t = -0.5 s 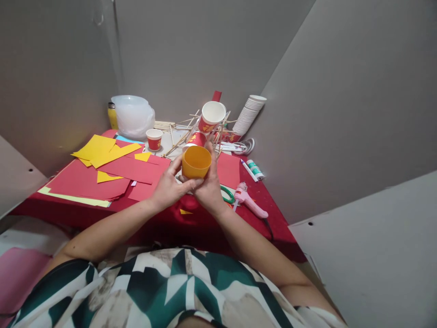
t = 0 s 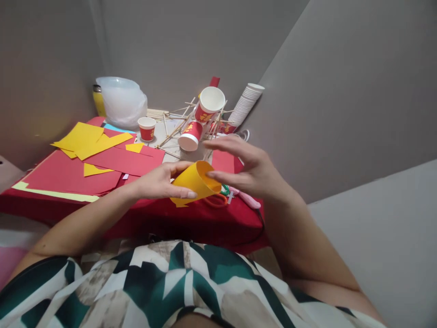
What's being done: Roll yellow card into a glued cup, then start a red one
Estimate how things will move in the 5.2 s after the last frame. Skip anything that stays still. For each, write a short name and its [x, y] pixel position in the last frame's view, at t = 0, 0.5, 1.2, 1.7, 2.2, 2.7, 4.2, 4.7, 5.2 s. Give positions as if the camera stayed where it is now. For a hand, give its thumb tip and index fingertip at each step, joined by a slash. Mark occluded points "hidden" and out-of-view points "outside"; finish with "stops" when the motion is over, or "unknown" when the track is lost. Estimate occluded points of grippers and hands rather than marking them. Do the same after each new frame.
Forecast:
yellow card cup: [195, 183] [201, 196] [179, 189] [179, 182] [168, 162] [157, 143] [215, 138] [179, 164] [177, 172]
left hand: [194, 197]/[204, 173] [161, 200]/[176, 162] [178, 185]/[180, 176] [171, 172]/[175, 172] unknown
right hand: [208, 176]/[203, 147] [216, 179]/[209, 175] [195, 177]/[185, 171] [192, 169]/[195, 176] [187, 138]/[183, 140] [198, 139]/[202, 148] [203, 147]/[240, 106] [170, 181]/[188, 136] [180, 190]/[181, 149]

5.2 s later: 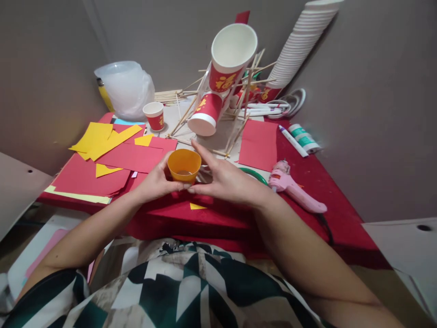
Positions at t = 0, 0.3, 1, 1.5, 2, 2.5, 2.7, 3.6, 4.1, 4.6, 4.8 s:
yellow card cup: [184, 168] [189, 168] [190, 170] [193, 170] [192, 170] [170, 162] [177, 164] [182, 169] [162, 157] [160, 147] [164, 146]
left hand: [191, 189]/[188, 162] [194, 191]/[193, 164] [198, 192]/[195, 168] [197, 190]/[194, 162] [197, 190]/[194, 165] [179, 175]/[185, 154] [187, 183]/[185, 152] [192, 190]/[178, 141] [160, 148]/[159, 138] [152, 134]/[156, 133] [160, 139]/[161, 132]
right hand: [190, 190]/[187, 137] [188, 187]/[189, 137] [195, 157]/[193, 151] [199, 157]/[191, 155] [194, 158]/[185, 150] [176, 155]/[183, 127] [170, 170]/[183, 125] [175, 189]/[190, 139] [177, 178]/[190, 143] [170, 181]/[173, 169] [177, 174]/[176, 174]

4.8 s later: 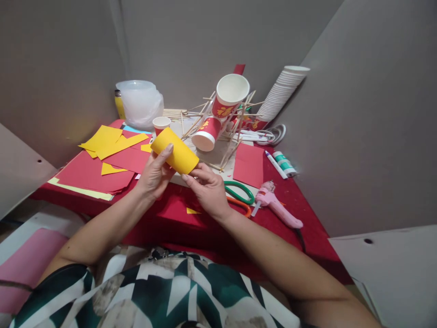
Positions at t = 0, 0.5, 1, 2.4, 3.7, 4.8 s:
yellow card cup: [175, 151] [176, 150] [171, 146] [200, 170] [192, 174] [207, 158]
left hand: [174, 145]/[173, 140] [184, 167]/[185, 151] [183, 166]/[179, 148] [194, 168]/[201, 150] [189, 166]/[182, 167] [164, 122]/[168, 120]
right hand: [182, 177]/[181, 177] [198, 163]/[196, 160] [197, 162]/[192, 169] [201, 166]/[205, 140] [192, 170]/[197, 145] [201, 171]/[215, 137]

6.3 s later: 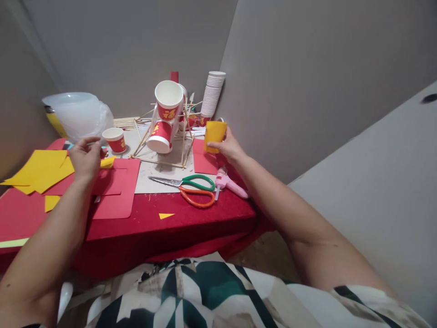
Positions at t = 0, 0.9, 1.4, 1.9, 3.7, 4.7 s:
yellow card cup: [215, 137] [134, 161] [109, 152] [106, 156] [91, 157] [102, 155]
red card sheet: [207, 159] [207, 159] [207, 159] [207, 159] hidden [159, 210]
left hand: [103, 145]/[101, 140] [135, 169]/[127, 128] [119, 154]/[95, 123] [114, 158]/[88, 129] [100, 163]/[69, 131] [112, 164]/[88, 133]
right hand: [206, 144]/[216, 125] [129, 184]/[137, 132] [212, 142]/[213, 142] [205, 139]/[209, 137] unknown

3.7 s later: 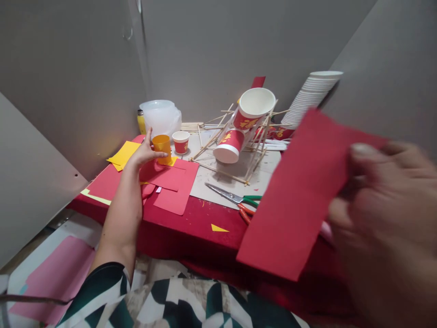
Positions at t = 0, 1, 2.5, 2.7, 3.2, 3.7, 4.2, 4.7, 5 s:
red card sheet: hidden [218, 218] [216, 215] [218, 215] [214, 199] [217, 194] [213, 203] [215, 206] [217, 208]
left hand: [167, 156]/[151, 126] [175, 159]/[163, 129] [198, 237]/[215, 236] [204, 242]/[219, 235] [208, 198]/[203, 205] [209, 178]/[205, 187] [204, 178]/[202, 191] stops

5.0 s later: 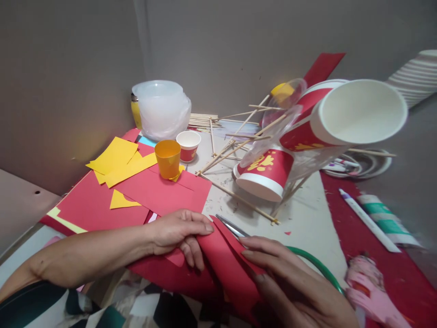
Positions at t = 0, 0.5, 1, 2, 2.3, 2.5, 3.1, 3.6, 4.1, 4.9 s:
red card sheet: [232, 264] [239, 265] [231, 301] [230, 297] [235, 307] [235, 303] outside [248, 325] [241, 316] [247, 316]
yellow card strip: [131, 169] [131, 169] [131, 169] [128, 162] [116, 170] [159, 228] [200, 274] [200, 268] [198, 267] [204, 266]
left hand: [218, 231]/[210, 233] [217, 222]/[214, 226] [138, 164]/[137, 168] [135, 149]/[129, 147] [126, 150]/[127, 142] [175, 215]/[179, 203] [257, 262]/[249, 259] [261, 262]/[253, 261] [255, 256]/[251, 261] [256, 250]/[249, 251]
right hand: [256, 269]/[241, 256] [271, 273]/[255, 261] [245, 274]/[230, 263] [228, 280]/[220, 260] [250, 275]/[240, 275] [260, 264]/[258, 262] [256, 268]/[248, 272] [256, 262]/[247, 268] [251, 258]/[250, 272] [260, 255]/[252, 266]

